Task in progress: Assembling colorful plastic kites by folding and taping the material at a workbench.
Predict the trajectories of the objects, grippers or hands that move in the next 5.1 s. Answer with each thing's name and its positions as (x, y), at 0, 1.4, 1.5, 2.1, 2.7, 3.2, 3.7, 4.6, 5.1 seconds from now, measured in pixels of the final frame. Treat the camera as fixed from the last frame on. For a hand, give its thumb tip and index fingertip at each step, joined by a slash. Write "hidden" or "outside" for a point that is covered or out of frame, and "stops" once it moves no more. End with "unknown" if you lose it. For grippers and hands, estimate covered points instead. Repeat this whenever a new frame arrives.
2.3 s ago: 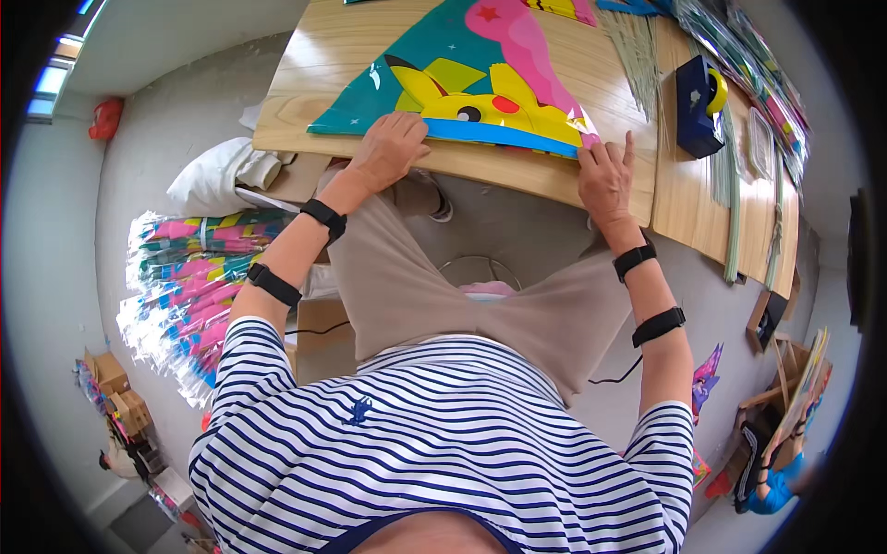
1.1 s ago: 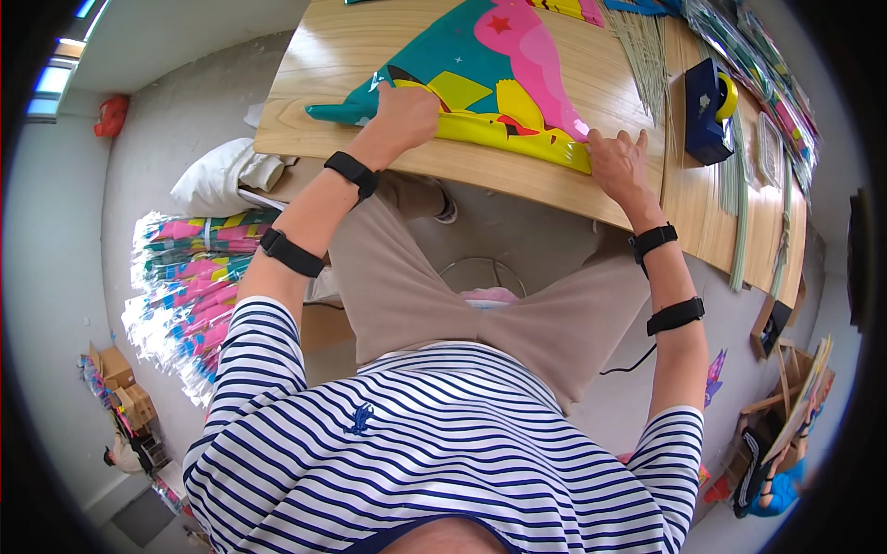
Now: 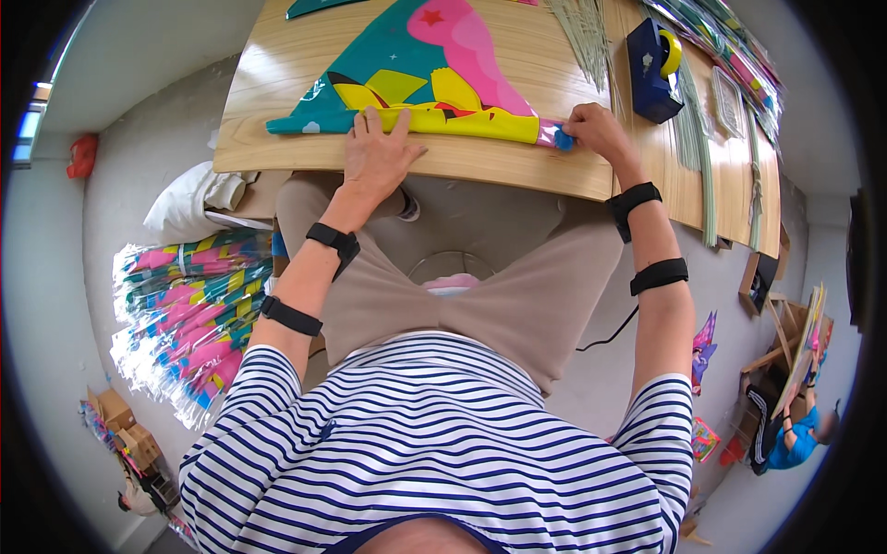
thin pale green rod: hidden hidden hidden hidden hidden hidden (700, 290) (565, 187) (427, 118)
left hand: (418, 146)/(405, 109) (363, 146)/(355, 113) (406, 156)/(409, 121) (407, 160)/(409, 126) (399, 162)/(405, 126) (391, 164)/(399, 128) (394, 159)/(401, 125) (428, 158)/(418, 125) (437, 160)/(425, 126)
right hand: (564, 131)/(569, 132) (445, 161)/(458, 115) (437, 162)/(451, 115) (569, 127)/(580, 134) (610, 139)/(611, 142) (702, 197)/(700, 196) (697, 344)/(698, 347) (697, 282)/(704, 264) (495, 114)/(489, 112)

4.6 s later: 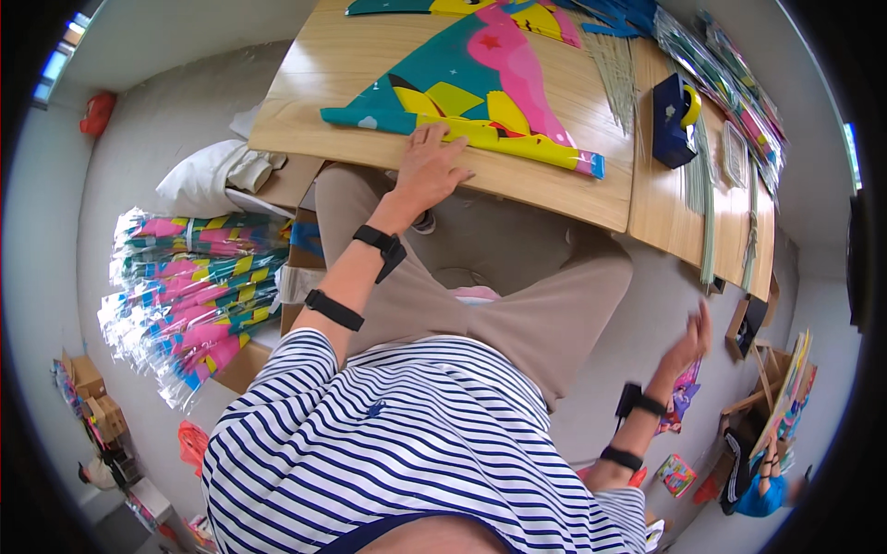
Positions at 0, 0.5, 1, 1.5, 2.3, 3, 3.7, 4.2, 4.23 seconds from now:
thin pale green rod: (586, 219) (472, 135) (464, 127) (463, 135) (469, 135) (472, 138) (471, 148) stops
right hand: (693, 317)/(701, 301) (536, 143)/(530, 140) (535, 152)/(533, 146) (532, 150)/(529, 146) (533, 150)/(530, 143) (535, 164)/(536, 160) (528, 181)/(528, 167) (510, 184)/(525, 159) (511, 184)/(525, 160)

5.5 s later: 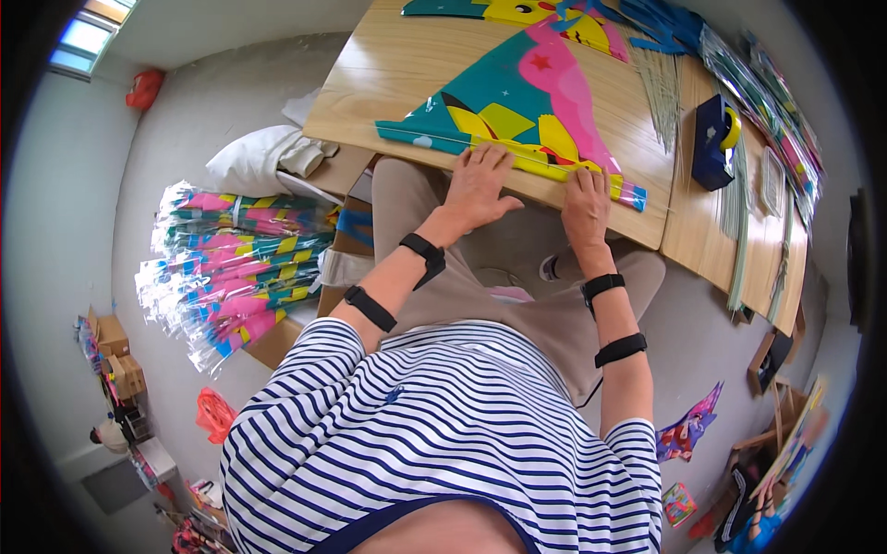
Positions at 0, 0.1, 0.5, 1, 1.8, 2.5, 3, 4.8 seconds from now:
right hand: (573, 189)/(573, 174) (570, 188)/(570, 172) (562, 187)/(566, 174) (560, 186)/(564, 172) (558, 190)/(562, 175) (560, 193)/(567, 173) (730, 173)/(736, 181) (713, 187)/(713, 184)

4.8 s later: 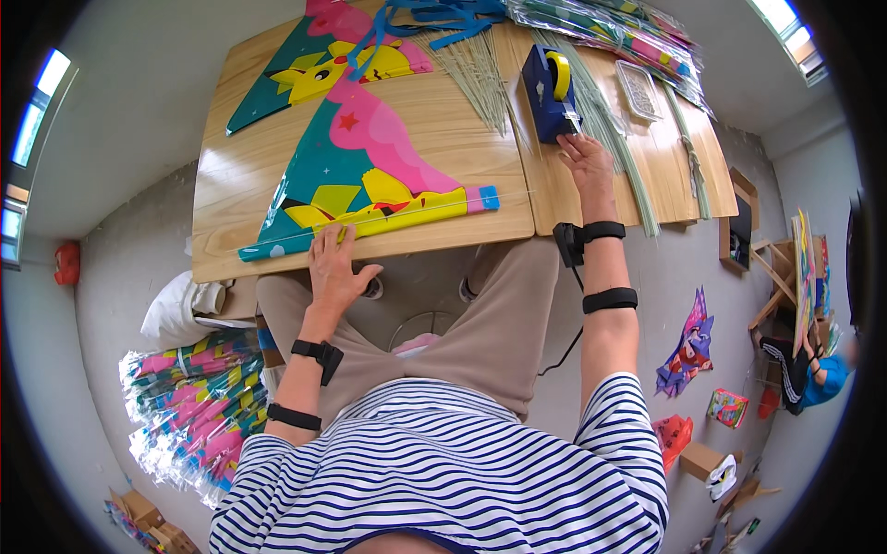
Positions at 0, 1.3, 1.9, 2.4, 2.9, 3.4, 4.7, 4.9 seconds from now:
thin pale green rod: (371, 220) (358, 220) (357, 219) (360, 219) (356, 222) (353, 224) (359, 227) (360, 222)
piece of clear tape: (571, 125) (386, 206) (388, 206) (392, 204) (388, 210) (381, 215) hidden hidden
left hand: (374, 269)/(352, 229) (386, 263)/(360, 225) (387, 262)/(366, 221) (390, 264)/(370, 222) (389, 265)/(368, 222) (386, 263)/(369, 223) (296, 196)/(282, 186) (305, 189)/(291, 185)
right hand: (574, 135)/(574, 132) (383, 209)/(386, 211) (393, 213)/(396, 213) (397, 210)/(403, 211) (393, 194)/(396, 206) (381, 238)/(381, 206) (385, 266)/(373, 220) (386, 266)/(376, 221)

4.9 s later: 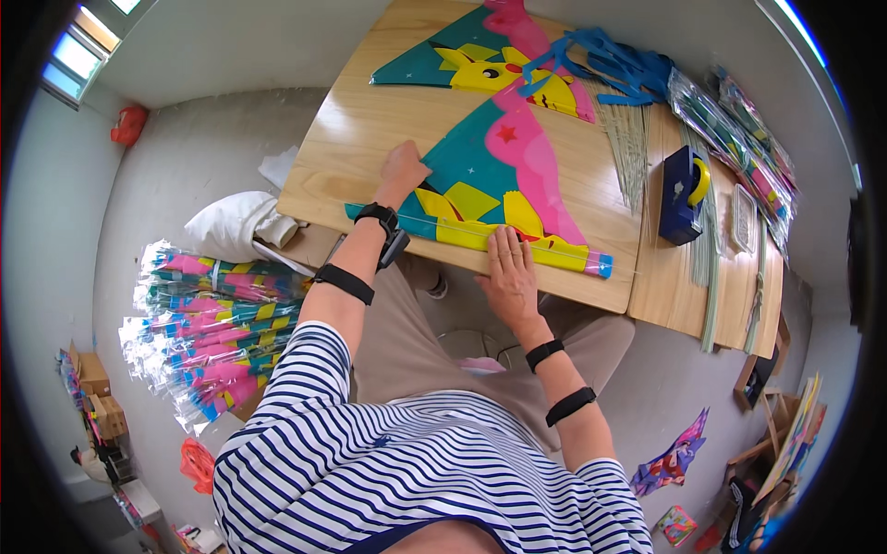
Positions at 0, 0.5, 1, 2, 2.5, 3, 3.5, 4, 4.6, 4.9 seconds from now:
teal, pink and yellow plastic kite with blue tail: (485, 191) (483, 189) (484, 195) (496, 209) stops
left hand: (427, 171)/(414, 161) (407, 181)/(404, 168) (397, 193)/(397, 182) (396, 198)/(401, 196) (434, 204)/(437, 202) (458, 216)/(461, 212) (460, 218)/(459, 217) (403, 205)/(406, 199) (379, 201)/(385, 200) (378, 203)/(385, 202)

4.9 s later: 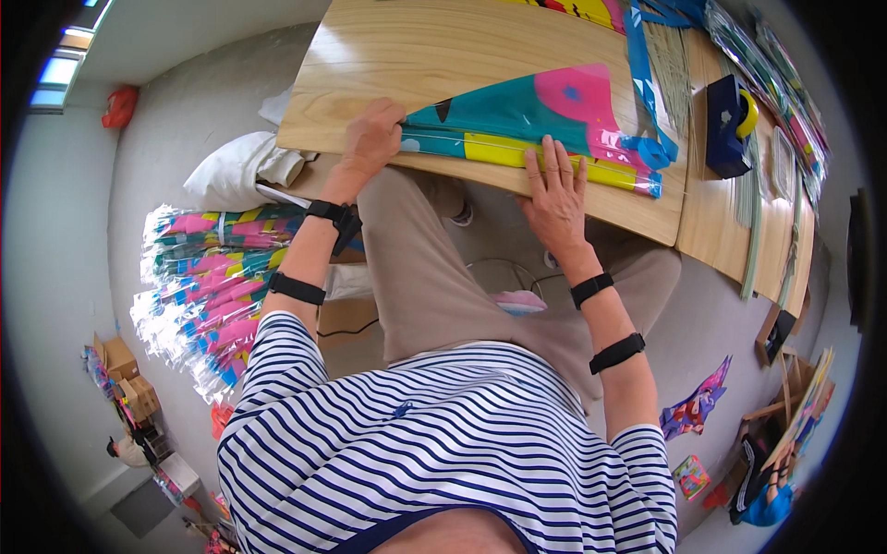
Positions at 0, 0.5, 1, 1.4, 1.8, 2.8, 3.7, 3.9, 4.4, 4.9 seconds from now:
left hand: (394, 122)/(402, 121) (502, 141)/(514, 131) (512, 148)/(520, 140) (524, 164)/(535, 145) stops
right hand: (523, 198)/(530, 151) (520, 198)/(528, 151) (522, 194)/(528, 151) (517, 192)/(527, 149) (539, 187)/(552, 155) (639, 139)/(647, 154) (661, 116)/(659, 115) (674, 115)/(667, 113) (788, 174)/(787, 168) (814, 188)/(807, 178)

